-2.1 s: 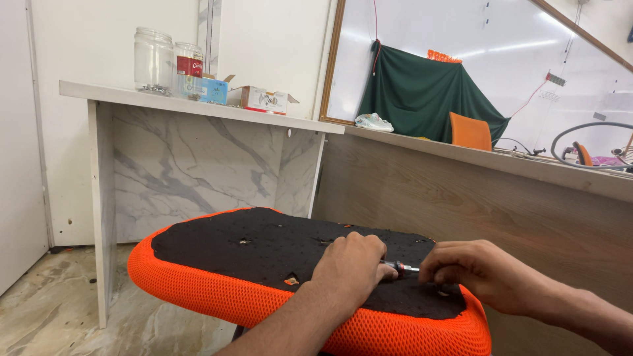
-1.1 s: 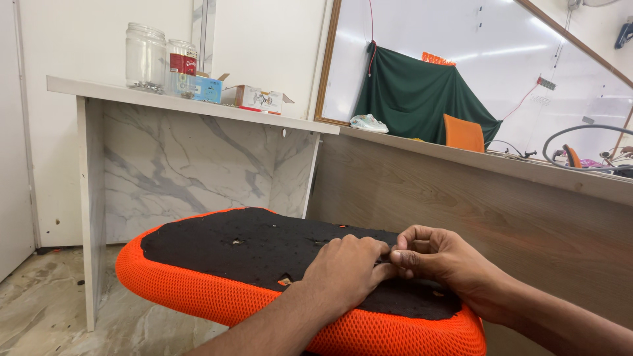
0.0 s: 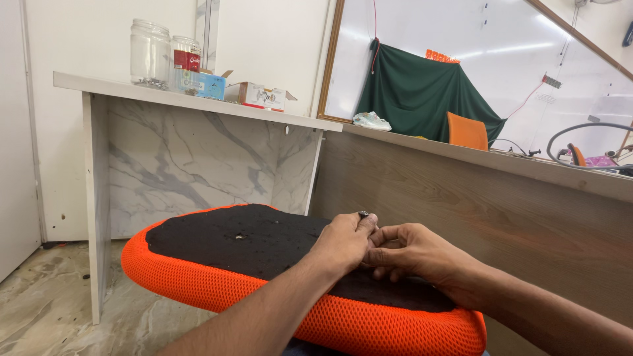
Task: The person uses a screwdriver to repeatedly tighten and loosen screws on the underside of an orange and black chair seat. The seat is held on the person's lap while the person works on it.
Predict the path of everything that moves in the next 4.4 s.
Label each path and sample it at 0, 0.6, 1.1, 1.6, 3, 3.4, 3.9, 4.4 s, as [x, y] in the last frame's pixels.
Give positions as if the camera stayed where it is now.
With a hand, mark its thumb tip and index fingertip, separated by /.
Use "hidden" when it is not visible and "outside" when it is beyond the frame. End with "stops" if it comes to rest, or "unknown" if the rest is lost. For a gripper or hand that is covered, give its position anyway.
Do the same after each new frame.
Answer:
red and black screwdriver: hidden [375, 238] [379, 247] [384, 256] [388, 256] [389, 255] [396, 254] [401, 255]
dark metal bolt: hidden hidden hidden [415, 264] [438, 268] stops
dark metal bolt: [363, 215] [351, 211] [355, 211] [374, 226] [387, 240] [387, 240] [394, 246] [400, 249]
left hand: [372, 217]/[372, 241] [357, 208]/[370, 235] [360, 211]/[382, 233] [379, 231]/[374, 243] [390, 252]/[375, 266] [391, 250]/[376, 260] [391, 263]/[381, 269] [398, 262]/[385, 274]
right hand: [364, 254]/[364, 259] [353, 248]/[352, 230] [354, 247]/[354, 247] [410, 273]/[402, 257] [420, 278]/[437, 283] [430, 278]/[429, 285] [429, 286]/[435, 285] [429, 286]/[431, 283]

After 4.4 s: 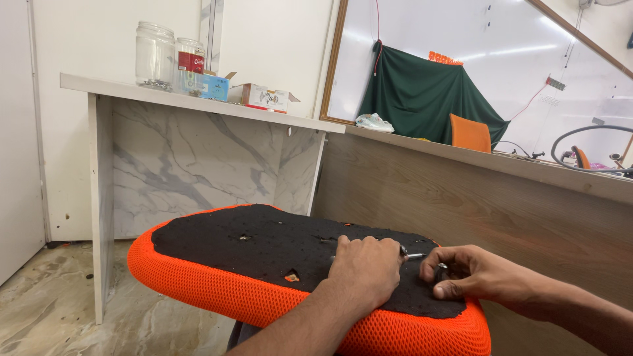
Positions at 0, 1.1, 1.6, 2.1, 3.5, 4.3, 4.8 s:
red and black screwdriver: [404, 257] [403, 257] [404, 257] [409, 260] [423, 196] [454, 184] [458, 184]
dark metal bolt: [403, 251] [403, 251] [403, 250] [409, 222] hidden hidden hidden
left hand: [401, 264]/[388, 276] [400, 267]/[386, 274] [396, 266]/[387, 278] [398, 244]/[399, 242] [401, 237]/[400, 263] [406, 254]/[413, 263] [415, 253]/[427, 269]
right hand: [432, 288]/[433, 285] [430, 290]/[422, 278] [431, 256]/[418, 264] [410, 263]/[412, 269] [439, 231]/[427, 227] [445, 217]/[441, 210] [448, 218]/[443, 214]

